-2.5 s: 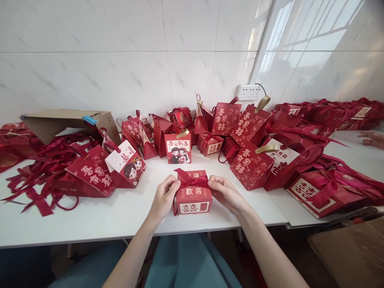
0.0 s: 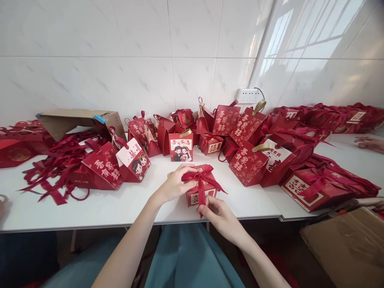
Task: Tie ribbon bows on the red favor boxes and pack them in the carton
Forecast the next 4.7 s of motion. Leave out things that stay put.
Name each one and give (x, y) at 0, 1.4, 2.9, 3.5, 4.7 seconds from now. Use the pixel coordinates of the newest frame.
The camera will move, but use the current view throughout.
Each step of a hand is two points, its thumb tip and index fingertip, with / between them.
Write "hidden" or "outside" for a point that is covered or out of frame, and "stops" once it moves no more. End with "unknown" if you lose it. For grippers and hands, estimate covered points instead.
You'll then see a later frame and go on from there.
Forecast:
small red favor box with ribbon bow: (200, 186) (201, 186) (201, 188) (201, 188) (205, 195)
left hand: (195, 181)/(198, 173) (197, 169)/(195, 166) (188, 171)/(183, 183) (187, 172)/(183, 184) (187, 192)/(185, 183)
right hand: (198, 204)/(204, 214) (237, 172)/(233, 184) (212, 169)/(219, 181) (219, 170)/(219, 180) (211, 214)/(217, 172)

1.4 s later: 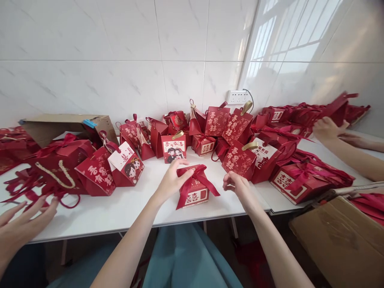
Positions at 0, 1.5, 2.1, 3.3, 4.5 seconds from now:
small red favor box with ribbon bow: (194, 186) (193, 188) (194, 189) (197, 194) (150, 162)
left hand: (190, 170)/(188, 167) (181, 172)/(176, 184) (180, 173)/(176, 185) (180, 193)/(178, 184) (167, 212)/(160, 206)
right hand: (227, 170)/(225, 183) (203, 169)/(211, 181) (211, 169)/(211, 180) (204, 213)/(209, 171) (204, 196)/(202, 196)

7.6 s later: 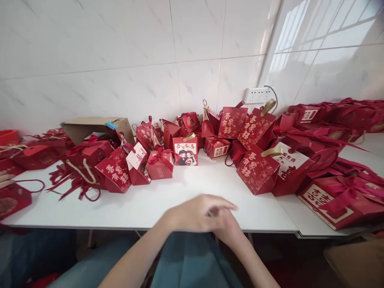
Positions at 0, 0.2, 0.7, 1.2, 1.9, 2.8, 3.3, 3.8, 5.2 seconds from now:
red cartoon-couple favor box with white flap and red loop: (139, 164) (139, 164) (118, 177) (208, 201) (207, 175) (210, 177) (210, 177) hidden (129, 166)
left hand: (228, 217)/(235, 205) (136, 159)/(119, 149) (122, 189)/(110, 184) (197, 203)/(200, 186) (199, 175)/(200, 164) (200, 180)/(200, 167) (201, 182)/(200, 168) unknown
right hand: (205, 208)/(199, 207) (204, 208)/(199, 210) (204, 208)/(199, 211) (219, 201)/(216, 186) (211, 175)/(213, 168) (213, 177)/(215, 171) unknown

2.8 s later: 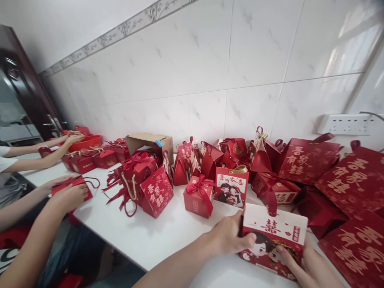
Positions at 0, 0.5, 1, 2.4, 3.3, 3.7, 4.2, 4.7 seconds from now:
red cartoon-couple favor box with white flap and red loop: (272, 240) (274, 241) hidden (173, 194) (173, 194) (173, 194) (165, 177) outside

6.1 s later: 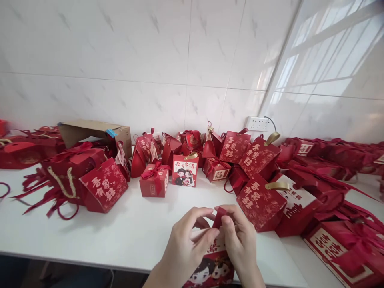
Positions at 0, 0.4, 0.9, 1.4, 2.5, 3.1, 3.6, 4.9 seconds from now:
left hand: (215, 233)/(214, 220) (214, 229)/(214, 220) (214, 226)/(215, 229) (212, 223)/(211, 228) (210, 236)/(217, 225) (210, 241)/(218, 226) (211, 241)/(219, 227) (217, 240)/(217, 227)
right hand: (221, 215)/(215, 220) (225, 213)/(214, 211) (219, 213)/(210, 214) (222, 231)/(217, 223) (220, 229)/(218, 231) (219, 234)/(217, 236) stops

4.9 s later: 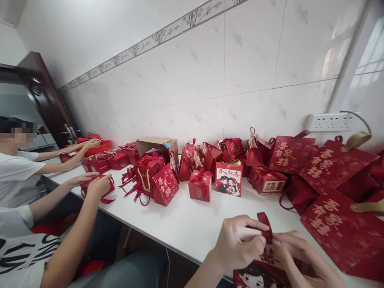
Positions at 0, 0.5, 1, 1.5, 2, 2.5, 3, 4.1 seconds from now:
red cartoon-couple favor box with white flap and red loop: (262, 268) (267, 267) (268, 262) (285, 265) outside outside outside outside
left hand: (272, 246)/(270, 234) (263, 234)/(267, 228) (255, 252)/(233, 204) (257, 281)/(237, 223) outside/(267, 242) (262, 245)/(290, 269) outside/(256, 238) outside
right hand: (273, 243)/(271, 241) (273, 237)/(271, 236) (288, 264)/(302, 227) (320, 285)/(309, 258) outside/(336, 286) outside/(348, 284) outside outside

